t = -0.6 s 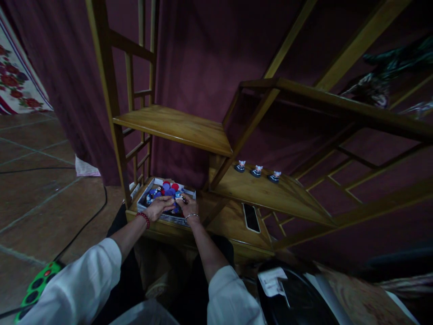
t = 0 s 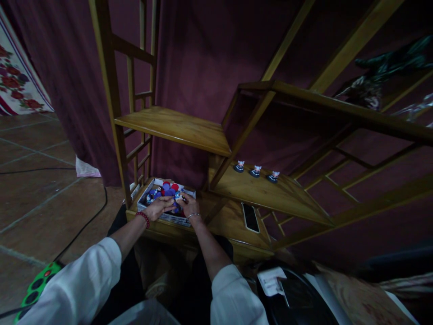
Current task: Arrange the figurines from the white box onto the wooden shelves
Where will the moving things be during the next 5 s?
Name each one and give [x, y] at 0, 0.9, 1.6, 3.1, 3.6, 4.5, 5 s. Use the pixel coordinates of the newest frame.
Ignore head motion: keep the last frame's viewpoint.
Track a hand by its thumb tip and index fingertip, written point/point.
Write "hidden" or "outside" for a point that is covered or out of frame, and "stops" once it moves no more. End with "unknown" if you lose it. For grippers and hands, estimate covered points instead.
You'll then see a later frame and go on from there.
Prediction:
small white and blue figurine with purple base: [178, 197] [181, 198] [183, 202] [196, 213] [204, 219] [199, 215] [196, 209]
left hand: [175, 201]/[176, 200] [179, 204]/[179, 201] [181, 210]/[180, 207] [194, 219]/[197, 215] [201, 224]/[202, 220] [197, 222]/[199, 218] [194, 215]/[195, 209]
right hand: [177, 200]/[177, 194] [181, 202]/[181, 194] [182, 205]/[182, 198] [197, 216]/[196, 209] [205, 223]/[202, 215] [198, 220]/[197, 211] [195, 219]/[197, 205]

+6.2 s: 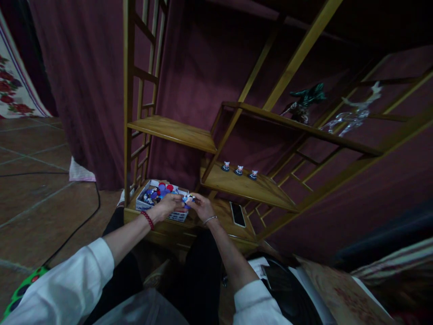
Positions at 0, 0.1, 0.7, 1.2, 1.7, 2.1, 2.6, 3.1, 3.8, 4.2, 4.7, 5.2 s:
small white and blue figurine with purple base: [187, 200] [188, 199] [189, 197] [190, 196] [195, 198] [203, 201] [214, 205] [229, 204] [251, 201] [261, 197] [271, 192] [273, 189]
left hand: [188, 206]/[189, 202] [188, 206]/[189, 202] [188, 203]/[189, 199] [189, 200]/[189, 197] [193, 203]/[194, 198] [200, 205]/[199, 201] [214, 210]/[213, 206] [226, 210]/[227, 204] [244, 207]/[248, 203] [250, 199]/[255, 197] [260, 195]/[266, 192] [265, 199]/[272, 196]
right hand: [188, 202]/[188, 196] [188, 203]/[188, 196] [188, 201]/[188, 193] [188, 206]/[190, 194] [193, 205]/[195, 198] [199, 209]/[200, 201] [212, 216]/[211, 205] [227, 215]/[227, 205] [249, 211]/[248, 202] [261, 206]/[260, 198] [268, 199]/[268, 192] [271, 196]/[272, 190]

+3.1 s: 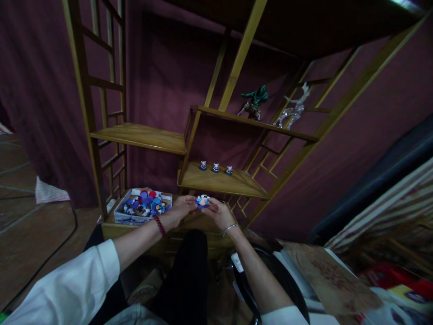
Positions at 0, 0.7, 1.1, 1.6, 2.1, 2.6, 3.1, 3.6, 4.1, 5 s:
small white and blue figurine with purple base: [202, 200] [222, 195] [231, 189] [240, 183] [243, 181] [246, 179] [246, 176] [244, 174] stops
left hand: [200, 206]/[200, 201] [217, 201]/[219, 196] [222, 193]/[227, 191] [231, 188]/[236, 184] [237, 190]/[243, 187] [242, 190]/[246, 185] [244, 187]/[245, 181] [245, 184]/[244, 180] stops
right hand: [201, 211]/[201, 201] [220, 204]/[220, 196] [231, 197]/[231, 190] [238, 190]/[238, 184] [242, 187]/[243, 182] [243, 184]/[245, 180] [244, 180]/[245, 178] [243, 179]/[244, 175] stops

